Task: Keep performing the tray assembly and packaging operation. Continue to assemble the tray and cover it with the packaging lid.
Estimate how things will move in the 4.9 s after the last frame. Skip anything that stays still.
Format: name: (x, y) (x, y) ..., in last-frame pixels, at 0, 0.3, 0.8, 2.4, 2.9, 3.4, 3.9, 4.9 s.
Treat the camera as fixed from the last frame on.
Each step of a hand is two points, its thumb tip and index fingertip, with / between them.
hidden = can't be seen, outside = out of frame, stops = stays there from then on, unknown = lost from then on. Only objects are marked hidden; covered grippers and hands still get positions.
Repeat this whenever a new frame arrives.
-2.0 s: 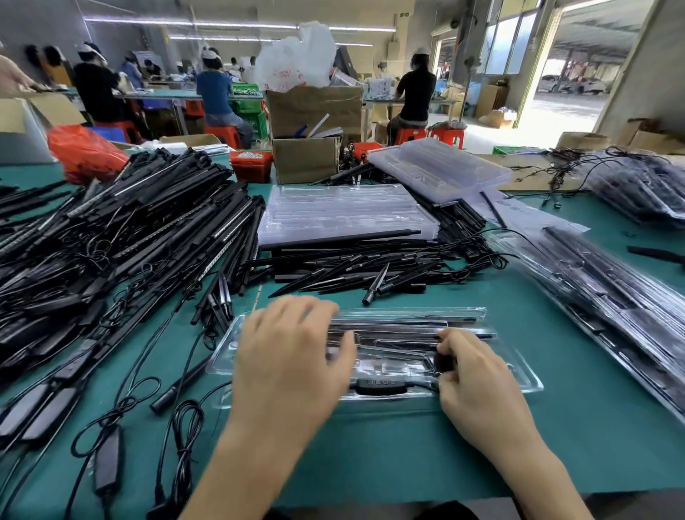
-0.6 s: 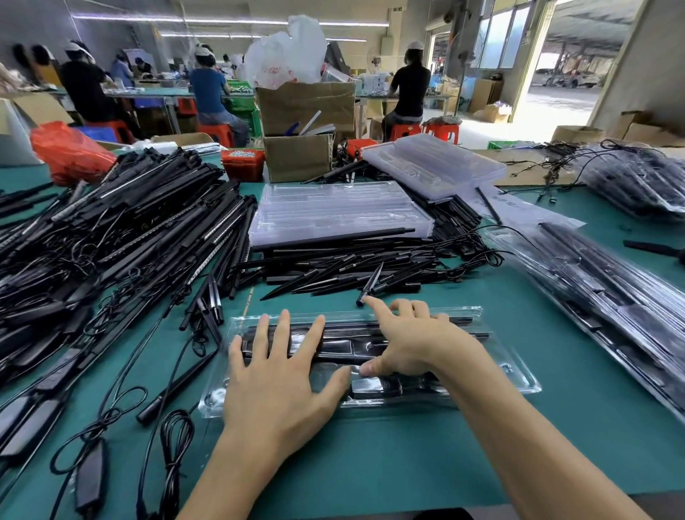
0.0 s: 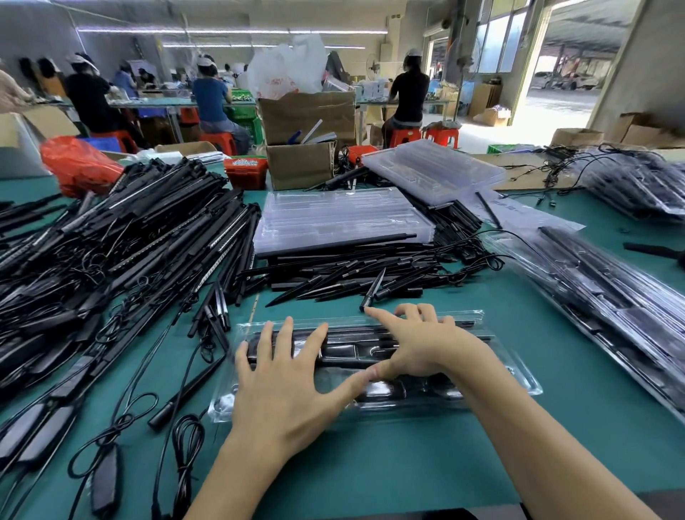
filled clear plastic clamshell tray: (375, 367) (375, 367) (384, 358) (413, 268) (454, 248) (462, 252) (512, 255) (603, 265)
bundled black USB cable: (186, 445) (186, 445) (186, 445) (290, 408) (309, 354) (274, 216) (306, 237) (495, 264)
left hand: (365, 372)/(324, 316) (311, 349)/(279, 317) (307, 344)/(276, 312) (309, 285)/(325, 294) (314, 399)/(317, 415) (237, 212)/(280, 217) (226, 235)/(249, 243) (241, 271)/(247, 270)
right hand: (357, 372)/(364, 304) (366, 346)/(378, 296) (460, 312)/(478, 330) (411, 263)/(392, 269) (432, 252)/(431, 252) (445, 258)/(437, 257) (467, 250)/(469, 255) (559, 254)/(553, 261)

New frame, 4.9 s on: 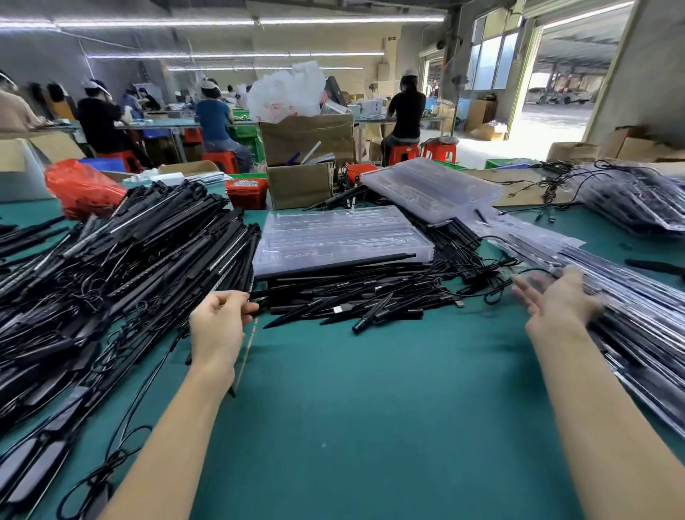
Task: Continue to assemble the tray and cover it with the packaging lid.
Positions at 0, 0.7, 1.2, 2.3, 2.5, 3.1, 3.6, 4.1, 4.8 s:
filled clear plastic clamshell tray: (605, 287) (619, 301) (583, 295) stops
bundled black USB cable: (496, 287) (511, 284) (511, 284) (509, 278) (516, 275) (510, 289) stops
left hand: (240, 296)/(246, 295) (255, 305)/(262, 309) (266, 313)/(274, 319) (286, 322)/(289, 329) (290, 299)/(290, 298) (288, 287)/(277, 274) (291, 269)/(283, 250) (283, 255)/(291, 257) (281, 252)/(278, 254)
right hand: (560, 275)/(554, 282) (588, 295)/(562, 295) (468, 274)/(457, 274) (444, 287)/(450, 284) (464, 258)/(467, 268) (442, 278)/(438, 270) (437, 278)/(434, 280) (440, 287)/(444, 278) (430, 266)/(435, 272)

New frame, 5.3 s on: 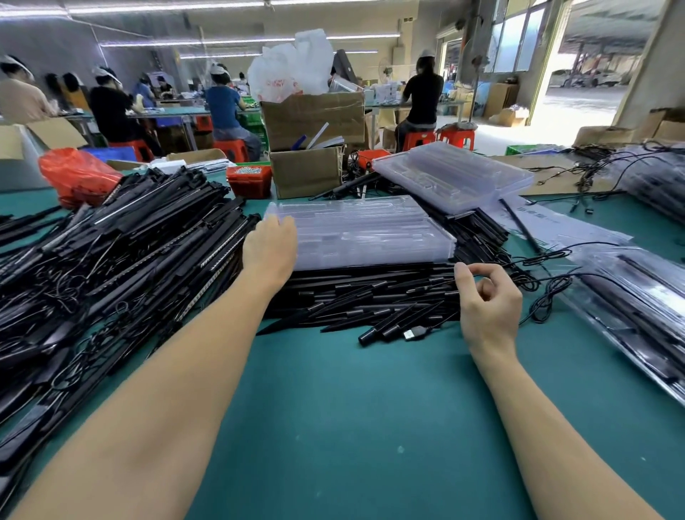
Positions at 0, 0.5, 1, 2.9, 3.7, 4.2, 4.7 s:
clear plastic clamshell tray: (360, 228) (363, 229) (326, 117) (411, 446) (388, 444) (380, 441) (374, 442)
long black tube: hidden hidden hidden hidden hidden (365, 271) (392, 289)
left hand: (275, 239)/(282, 237) (304, 244)/(278, 228) (296, 191)/(301, 190) (328, 368)/(320, 344) (326, 362)/(308, 326) (280, 290)/(283, 276) (309, 310)/(276, 317)
right hand: (460, 263)/(462, 276) (454, 263)/(456, 278) (453, 265)/(452, 281) (504, 321)/(470, 309) (464, 343)/(463, 337) (454, 335)/(472, 331) (454, 336)/(473, 335)

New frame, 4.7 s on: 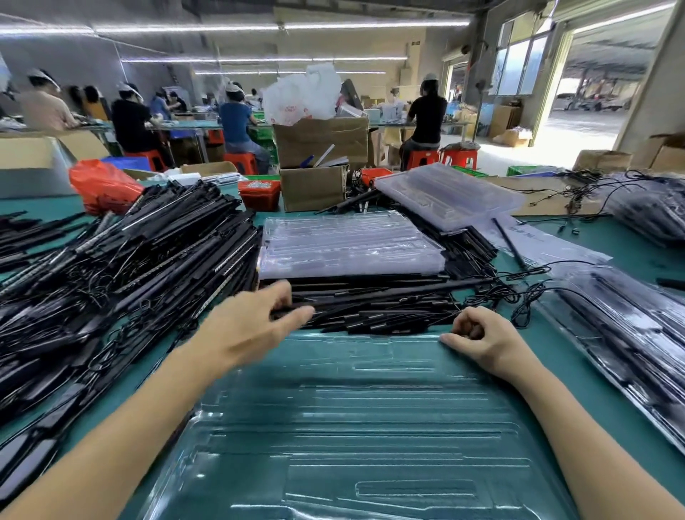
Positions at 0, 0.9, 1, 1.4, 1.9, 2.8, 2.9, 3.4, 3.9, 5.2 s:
long black tube: (380, 293) (360, 438) (361, 437) (368, 436) (371, 436) (353, 442) stops
short black pointed stake: hidden hidden hidden hidden hidden (378, 310) (386, 317) (415, 424) (421, 463) (430, 478)
left hand: (310, 309)/(281, 315) (282, 440)/(271, 411) (285, 436)/(272, 420) (292, 437)/(281, 433) (317, 434)/(333, 402) (381, 320)/(378, 311) (387, 329)/(391, 318) (453, 452)/(413, 419) (421, 472)/(441, 459) (366, 431)/(363, 363)
right hand: (438, 340)/(455, 339) (441, 336)/(453, 337) (442, 335)/(453, 337) (463, 335)/(465, 342) (461, 344)/(457, 339) (454, 335)/(460, 338) (454, 334)/(460, 338) (451, 333)/(460, 338) (470, 349)/(458, 341) (455, 332)/(453, 328)

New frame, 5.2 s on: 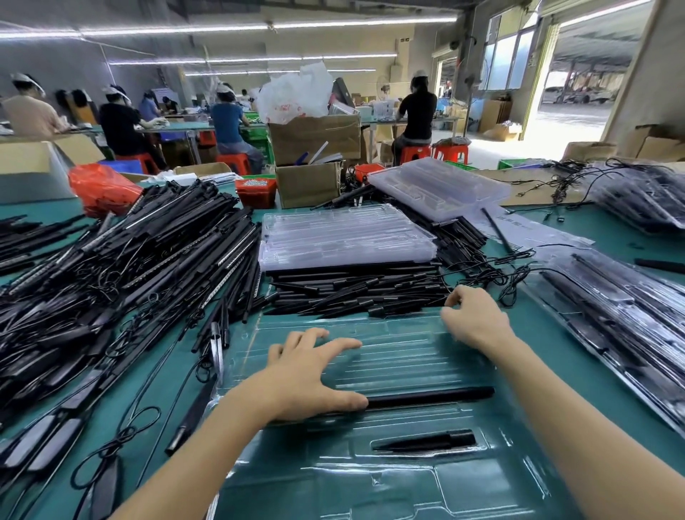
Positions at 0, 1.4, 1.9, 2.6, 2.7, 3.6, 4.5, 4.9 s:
clear plastic clamshell tray: (369, 410) (349, 404) stops
black multi-arm LED lamp with cord: hidden (230, 283) (228, 283) (226, 279) (220, 273) (192, 194) (302, 164) (337, 161)
left hand: (368, 400)/(363, 341) (245, 299)/(233, 292) (247, 291)/(233, 285) (238, 284)/(226, 287) (221, 281)/(215, 282) (172, 214)/(185, 230) (257, 166)/(282, 187) unknown

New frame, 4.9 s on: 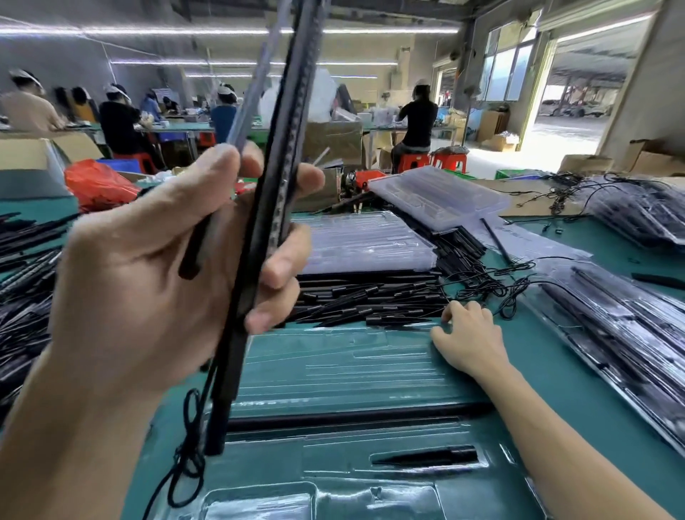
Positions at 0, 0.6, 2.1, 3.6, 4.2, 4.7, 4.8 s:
black multi-arm LED lamp with cord: (345, 171) (412, 169) (297, 273) (260, 351) (315, 356) (321, 368) (321, 382)
right hand: (437, 325)/(444, 321) (439, 326)/(447, 324) (367, 380)/(345, 393) (400, 332)/(401, 348) (441, 280)/(383, 184) (445, 210)/(432, 191) (445, 212)/(430, 191)

